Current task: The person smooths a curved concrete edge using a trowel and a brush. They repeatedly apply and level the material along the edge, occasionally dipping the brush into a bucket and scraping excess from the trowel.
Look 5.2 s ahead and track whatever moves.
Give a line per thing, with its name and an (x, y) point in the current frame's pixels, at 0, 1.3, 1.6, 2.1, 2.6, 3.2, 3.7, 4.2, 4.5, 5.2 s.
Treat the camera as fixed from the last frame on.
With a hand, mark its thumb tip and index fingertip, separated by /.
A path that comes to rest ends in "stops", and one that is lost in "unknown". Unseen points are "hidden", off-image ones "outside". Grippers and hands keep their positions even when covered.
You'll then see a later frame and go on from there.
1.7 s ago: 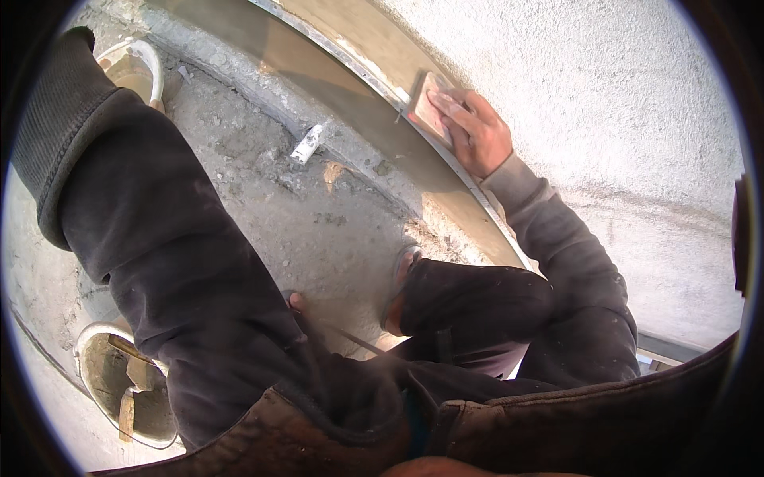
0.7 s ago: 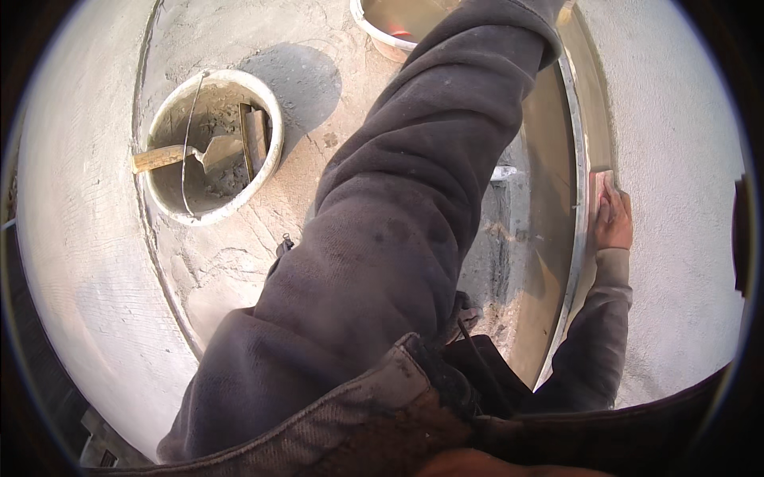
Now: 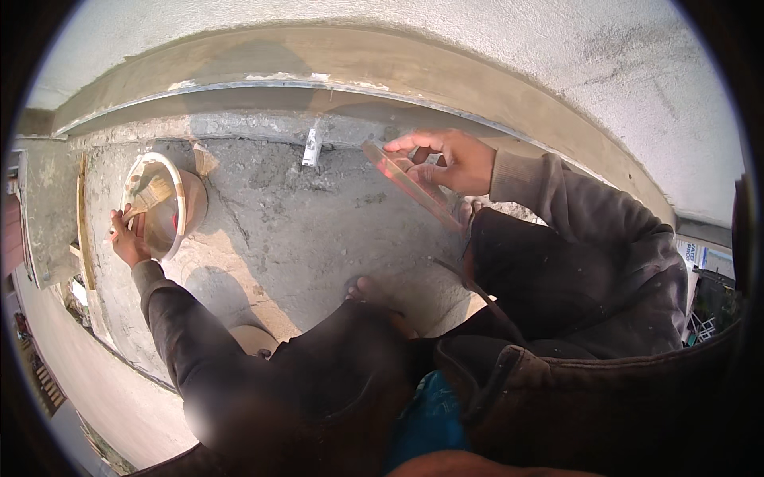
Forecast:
small reddish rectangular plastering float: (412, 187) (595, 147) (508, 107) (607, 162) (447, 81) (328, 54) (534, 132) (549, 126) (641, 247) (581, 165)
wide paintbrush with orange-tipped handle: (143, 200) (305, 185) (328, 183) (428, 208) (426, 198) (407, 209) (398, 213) (388, 174) (419, 163) (428, 166)
left hand: (113, 213)/(123, 210) (243, 173)/(255, 159) (252, 173)/(263, 149) (391, 194)/(380, 169) (419, 187)/(401, 170) (409, 208)/(392, 184) (396, 212)/(382, 190) (384, 150)/(368, 155) (416, 131)/(403, 137) (422, 137)/(408, 129)
right hand: (409, 173)/(381, 152) (585, 149)/(579, 133) (505, 111)/(498, 100) (601, 163)/(597, 150) (454, 89)/(438, 76) (374, 56)/(365, 46) (536, 135)/(525, 127) (548, 135)/(543, 117) (646, 230)/(646, 221) (586, 154)/(582, 142)

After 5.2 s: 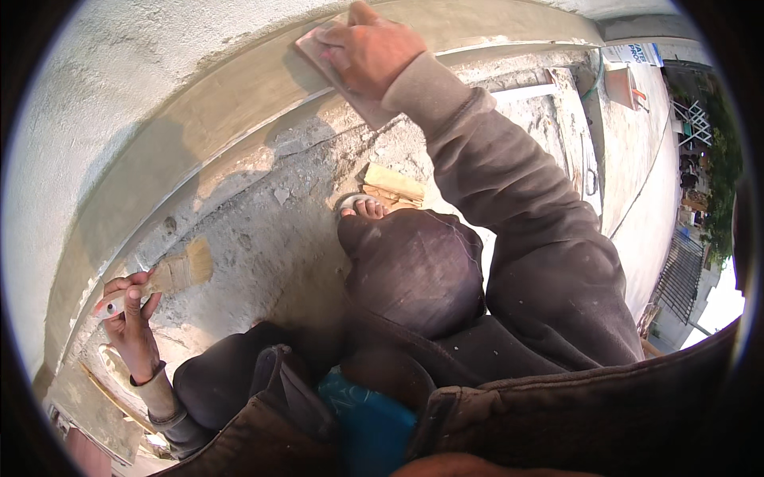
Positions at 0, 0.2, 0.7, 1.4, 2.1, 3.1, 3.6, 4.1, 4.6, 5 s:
small reddish rectangular plastering float: (346, 72) (530, 64) (466, 25) (311, 62) (263, 104) (167, 146) (471, 20) (128, 185) (381, 50) (143, 162)
wide paintbrush with orange-tipped handle: (161, 278) (163, 217) (288, 131) (156, 234) (149, 319) (131, 277) (157, 313) (134, 298) (155, 336) (129, 294)
left hand: (130, 284)/(128, 276) (106, 252)/(115, 233) (229, 126)/(246, 110) (106, 289)/(111, 259) (113, 369)/(112, 343) (95, 335)/(96, 304) (115, 366)/(113, 336) (106, 362)/(98, 328) (120, 383)/(117, 355) (97, 350)/(95, 323)
right hand: (334, 56)/(328, 42) (525, 45)/(517, 27) (482, 23)/outside (335, 55)/(301, 59) (282, 97)/(245, 109) (178, 151)/(156, 162) (463, 30)/(445, 14) (147, 172)/(128, 179) (381, 58)/(352, 53) (159, 176)/(144, 181)

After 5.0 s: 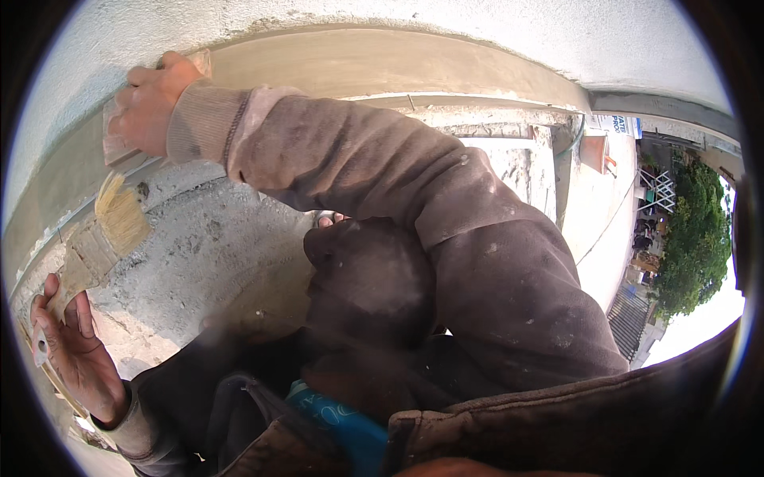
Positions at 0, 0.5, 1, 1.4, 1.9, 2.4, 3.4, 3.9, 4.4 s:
small reddish rectangular plastering float: (141, 110) (525, 79) (143, 129) (512, 77) (389, 76) (225, 95) (419, 71) (404, 55) (151, 109)
wide paintbrush with orange-tipped handle: (86, 260) (98, 240) (101, 297) (96, 272) (86, 248) (80, 263) (91, 349) (74, 300) (70, 265)
left hand: (42, 320)/(43, 286) (44, 270)/(50, 233) unknown
right hand: (153, 132)/(134, 132) (519, 80)/(514, 70) (144, 158)/(134, 160) (497, 81)/(488, 67) (379, 83)/(365, 76) (243, 106)/(230, 104) (417, 75)/(401, 68) (405, 59)/(392, 54) (144, 148)/(131, 149)

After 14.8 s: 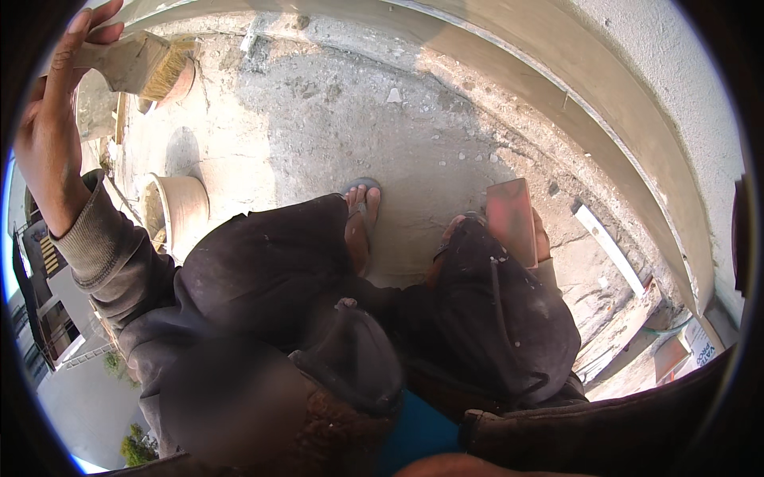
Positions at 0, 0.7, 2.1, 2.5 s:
small reddish rectangular plastering float: (511, 223) (419, 131) (576, 40) (646, 262)
wide paintbrush with orange-tipped handle: (122, 62) (183, 92) (570, 213) (653, 312)
right hand: (520, 209)/(505, 201) (434, 115)/(429, 91) (571, 237)/(583, 227) (644, 308)/(661, 314)

